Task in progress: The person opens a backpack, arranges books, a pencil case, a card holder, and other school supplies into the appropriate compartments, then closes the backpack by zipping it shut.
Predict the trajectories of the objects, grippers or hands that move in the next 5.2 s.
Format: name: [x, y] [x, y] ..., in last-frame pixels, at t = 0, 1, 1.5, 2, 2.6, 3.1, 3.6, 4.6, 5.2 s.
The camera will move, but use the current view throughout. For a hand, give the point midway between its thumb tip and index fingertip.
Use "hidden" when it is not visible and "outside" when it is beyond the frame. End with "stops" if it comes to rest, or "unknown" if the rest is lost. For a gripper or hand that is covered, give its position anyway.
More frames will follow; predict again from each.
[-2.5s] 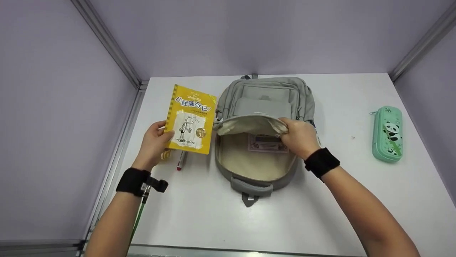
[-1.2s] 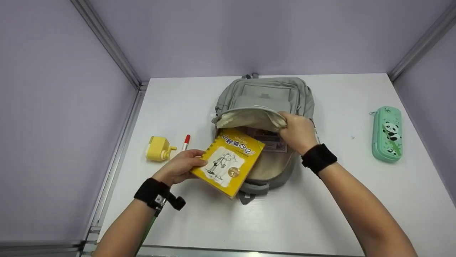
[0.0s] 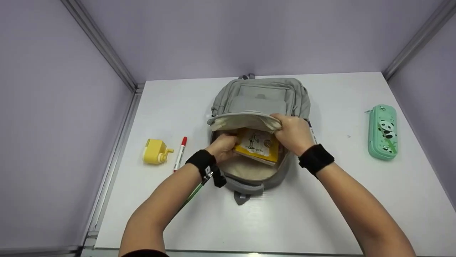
yellow paperback book: [257, 145] [269, 139] [268, 144] [268, 144] hidden hidden hidden hidden hidden
left hand: [243, 140] [252, 139] [255, 155] [221, 126] [234, 158] [233, 160] [217, 129] stops
right hand: [274, 121] [276, 118] [277, 122] [279, 136] [284, 153] [278, 160] [275, 157] [228, 129] [223, 130]

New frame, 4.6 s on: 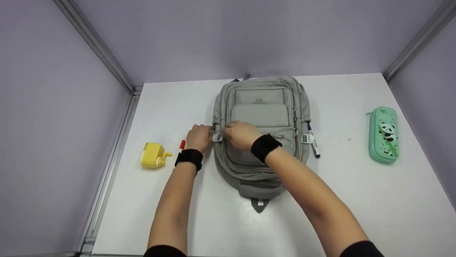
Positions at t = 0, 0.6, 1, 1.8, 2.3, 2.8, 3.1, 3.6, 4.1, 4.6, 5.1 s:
left hand: [213, 133] [212, 134] [211, 135] [209, 145] [210, 153] [211, 159] [210, 161] [211, 163] [214, 157] [214, 157] [221, 172]
right hand: [226, 133] [222, 134] [222, 134] [222, 135] [223, 135] [222, 136] [223, 147] [224, 153] [225, 152] stops

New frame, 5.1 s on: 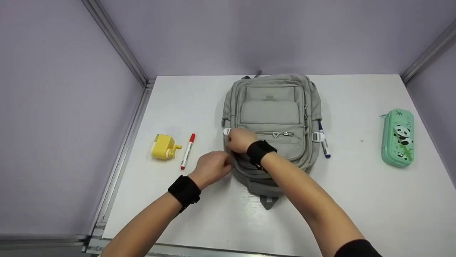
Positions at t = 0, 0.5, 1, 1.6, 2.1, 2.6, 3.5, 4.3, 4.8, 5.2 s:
left hand: [228, 166] [239, 176] [237, 177] [237, 171] [242, 169] [239, 168] [245, 171] [272, 176] [269, 175] [268, 173]
right hand: [234, 143] [234, 144] [240, 167] [245, 175] [248, 175] [264, 176] [280, 178] [277, 178] [285, 177] [298, 173]

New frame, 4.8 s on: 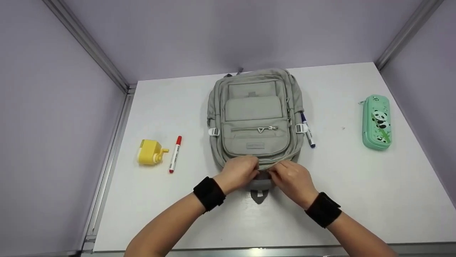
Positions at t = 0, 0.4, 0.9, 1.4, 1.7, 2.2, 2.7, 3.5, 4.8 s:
left hand: [257, 169] [256, 168] [253, 167] [259, 168] [279, 162] [284, 158] [284, 156] stops
right hand: [272, 170] [284, 165] [294, 159] [295, 160] [295, 159] [294, 157] [296, 154] [300, 149] [305, 138]

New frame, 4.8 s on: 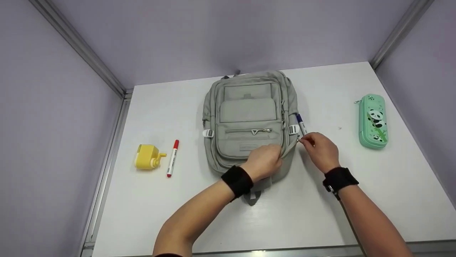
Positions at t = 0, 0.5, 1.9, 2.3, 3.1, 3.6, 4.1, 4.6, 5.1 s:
left hand: [276, 158] [276, 158] [277, 161] [279, 163] [283, 166] [267, 150] [272, 129] [283, 123] [284, 118]
right hand: [301, 139] [302, 135] [304, 134] [307, 134] [297, 116] [284, 110] [283, 112] [287, 111] [289, 111]

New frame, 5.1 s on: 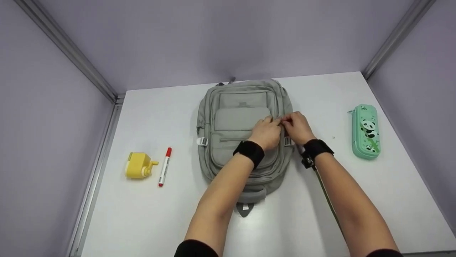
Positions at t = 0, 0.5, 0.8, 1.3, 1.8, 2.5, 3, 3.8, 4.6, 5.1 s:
left hand: [280, 127] [281, 127] [278, 129] [271, 124] [272, 128] [282, 135] [281, 140] [280, 144] [274, 157] [274, 154]
right hand: [284, 120] [282, 119] [282, 120] [284, 126] [284, 136] [284, 137] [288, 132] [287, 131] [286, 131] [287, 145]

